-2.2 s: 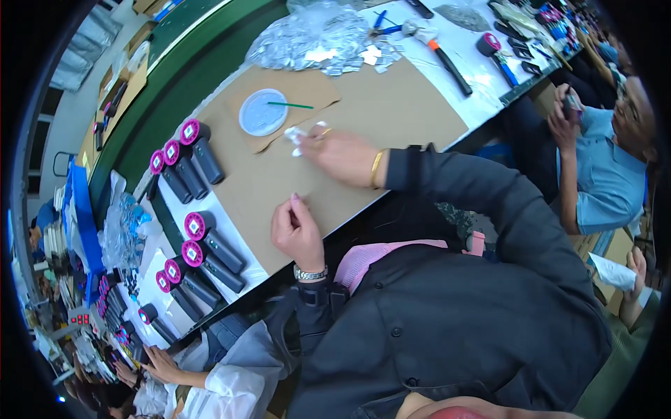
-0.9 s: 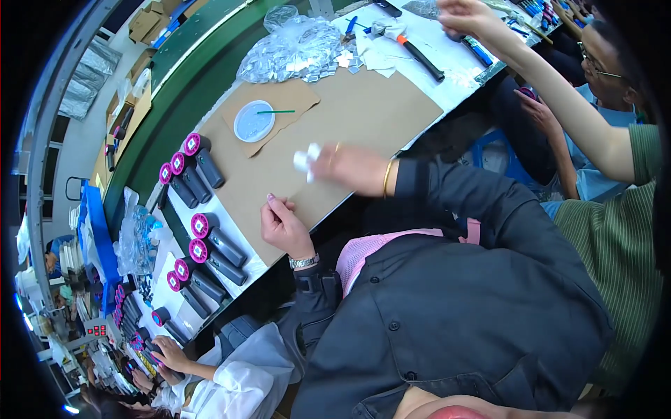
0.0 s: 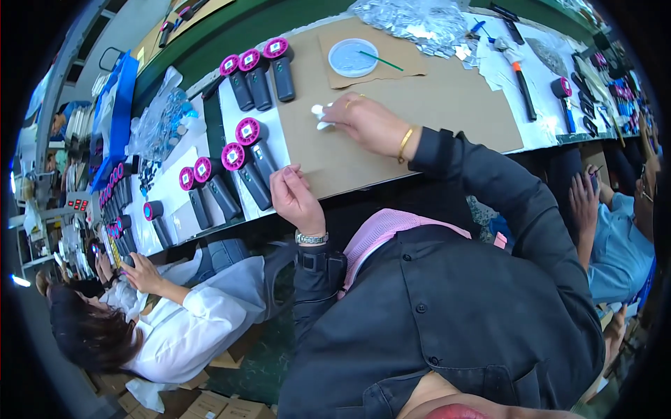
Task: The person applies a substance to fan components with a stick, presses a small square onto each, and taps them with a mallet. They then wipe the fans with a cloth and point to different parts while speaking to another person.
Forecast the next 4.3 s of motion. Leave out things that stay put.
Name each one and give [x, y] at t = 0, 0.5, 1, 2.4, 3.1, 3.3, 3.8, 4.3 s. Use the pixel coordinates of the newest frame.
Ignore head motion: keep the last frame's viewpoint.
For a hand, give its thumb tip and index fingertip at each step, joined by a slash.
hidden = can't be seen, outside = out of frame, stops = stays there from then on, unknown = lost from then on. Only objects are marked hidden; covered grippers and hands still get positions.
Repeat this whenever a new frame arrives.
white cloth: [322, 115] [292, 131] [296, 148] [400, 98] [407, 82] [408, 80] [413, 83] [400, 145]
left hand: [284, 170]/[299, 171] [295, 178]/[308, 186] [285, 188]/[294, 188] [349, 148]/[346, 120] [336, 92]/[336, 88] [337, 91]/[335, 90] [338, 90]/[338, 89] [331, 91]/[330, 82]
right hand: [342, 129]/[327, 121] [316, 148]/[301, 143] [317, 161]/[299, 157] [407, 110]/[399, 96] [425, 92]/[415, 82] [422, 93]/[415, 85] [421, 100]/[414, 88] [424, 161]/[412, 150]

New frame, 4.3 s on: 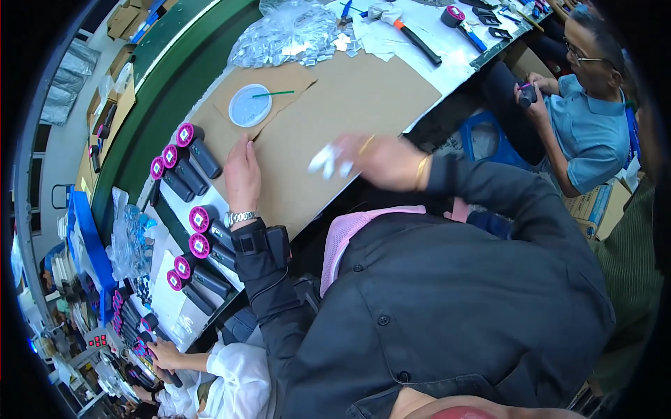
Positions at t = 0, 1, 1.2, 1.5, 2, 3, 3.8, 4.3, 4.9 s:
white cloth: [328, 160] [293, 181] [287, 175] [285, 171] [274, 161] [280, 156] [282, 157] [282, 155] [283, 171]
left hand: [249, 145]/[245, 137] [278, 189]/[269, 173] [289, 182]/[278, 166] [276, 179]/[260, 164] [265, 165]/[259, 159] [273, 154]/[270, 153] [279, 156]/[274, 154] [284, 151]/[280, 150] [276, 160]/[275, 165]
right hand: [357, 162]/[342, 159] [297, 185]/[289, 180] [292, 174]/[290, 168] [288, 166]/[289, 158] [271, 160]/[272, 163] [281, 156]/[282, 156] [284, 157]/[285, 158] [283, 158]/[286, 161] [283, 168]/[282, 169]

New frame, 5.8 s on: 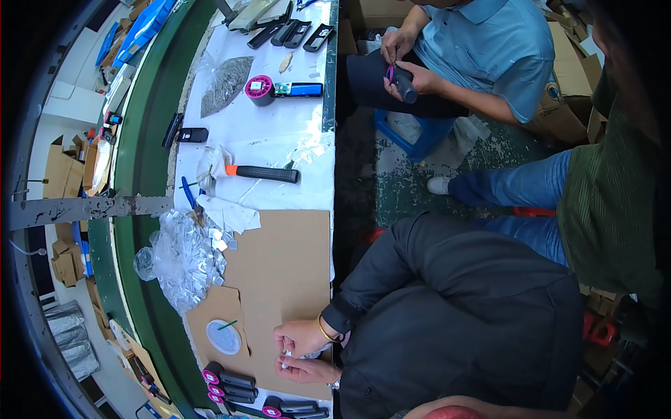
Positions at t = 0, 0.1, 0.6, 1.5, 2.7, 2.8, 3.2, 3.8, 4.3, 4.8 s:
white cloth: [287, 358] [287, 358] [288, 357] [288, 355] [285, 350] [286, 351] [314, 365] [288, 373] [295, 374] [270, 350]
right hand: [288, 359]/[282, 348] [288, 359]/[282, 348] [289, 359]/[283, 347] [288, 358]/[282, 347] [285, 356]/[278, 351] [285, 358]/[279, 352] [296, 354]/[292, 354] [296, 365]/[282, 375] [311, 366]/[298, 376] [292, 344]/[273, 350]

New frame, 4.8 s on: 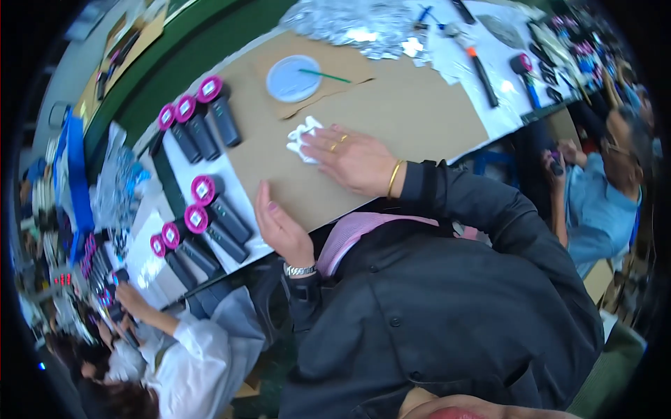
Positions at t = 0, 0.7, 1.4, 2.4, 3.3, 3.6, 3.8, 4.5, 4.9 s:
white cloth: [305, 139] [414, 90] [301, 210] [305, 223] [289, 225] [272, 215] [300, 214] [330, 236] [341, 244]
left hand: [273, 202]/[267, 184] [270, 199]/[267, 182] [269, 196]/[268, 181] [303, 215]/[277, 198] [270, 214]/[257, 203] [250, 213]/[252, 186] [260, 222]/[279, 176] [319, 210]/[308, 188] [348, 211]/[318, 188]
right hand: [330, 161]/[309, 143] [409, 125]/[406, 101] [318, 225]/[313, 221] [339, 221]/[321, 226] [338, 233]/[306, 237] [402, 148]/[339, 177] [403, 136]/[339, 160] [393, 128]/[324, 144] [373, 142]/[300, 170]

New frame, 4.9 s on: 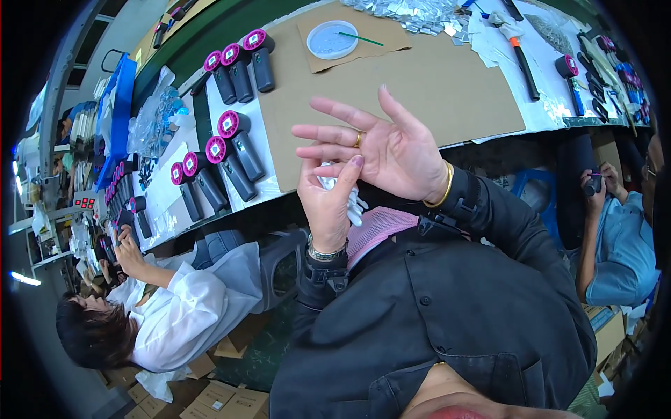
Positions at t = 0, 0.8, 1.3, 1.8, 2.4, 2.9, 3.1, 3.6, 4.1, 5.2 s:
white cloth: [344, 195] [311, 181] [315, 112] [312, 118] [321, 165] [335, 184] [334, 178] [373, 141] [384, 145] [365, 205]
dark gray handheld fan with pink grille: [204, 179] [204, 179] [204, 179] [203, 186] [256, 152] [295, 149] [302, 151] [298, 153] [304, 159] [285, 156]
left hand: [356, 159]/[332, 135] [263, 173]/[285, 146] [221, 192]/[208, 197] [222, 193]/[200, 197] [220, 179]/[265, 145] [257, 174]/[289, 143] [265, 174]/[298, 144] [259, 174]/[304, 147] [266, 178]/[310, 144] [240, 190]/[292, 150]
right hand: [384, 84]/[311, 104] [299, 170]/[283, 166] [293, 103]/[287, 103] [299, 105]/[289, 101] [306, 166]/[302, 158] [314, 179]/[317, 173] [317, 174]/[320, 168] [379, 119]/[367, 112] [373, 121]/[358, 124] [380, 206]/[362, 200]

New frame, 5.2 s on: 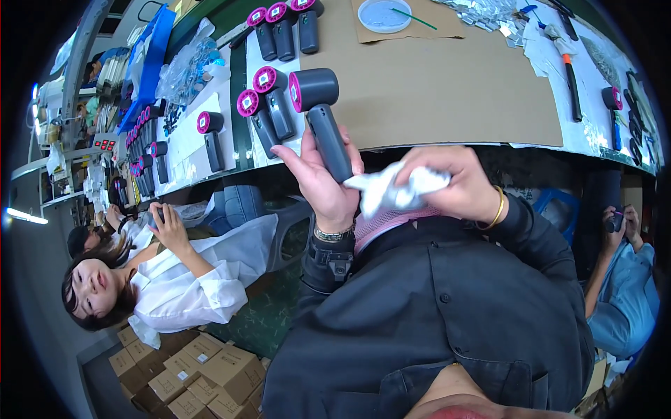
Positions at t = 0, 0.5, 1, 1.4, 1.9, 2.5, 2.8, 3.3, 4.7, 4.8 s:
white cloth: [398, 189] [396, 125] [378, 166] [418, 159] [418, 162] [419, 168] [417, 171] [412, 182] [356, 210] [358, 212]
dark gray handheld fan with pink grille: [323, 123] [340, 123] [355, 125] [345, 128] [350, 130] [349, 136] [353, 139] [296, 198] [273, 227] [275, 229]
left hand: [270, 150]/[331, 118] [292, 145]/[340, 118] [297, 142]/[349, 124] [291, 142]/[350, 128] [296, 142]/[354, 131] [307, 153]/[350, 134] [299, 154]/[353, 137] [259, 223]/[302, 193] [255, 249]/[278, 221] [253, 251]/[280, 222]
right hand: [413, 192]/[397, 182] [400, 138]/[391, 120] [391, 182]/[373, 175] [420, 156]/[407, 157] [416, 154]/[403, 154] [405, 160]/[401, 159] [398, 165]/[400, 167] [391, 181]/[397, 181] [343, 218]/[349, 209] [343, 221]/[350, 211]

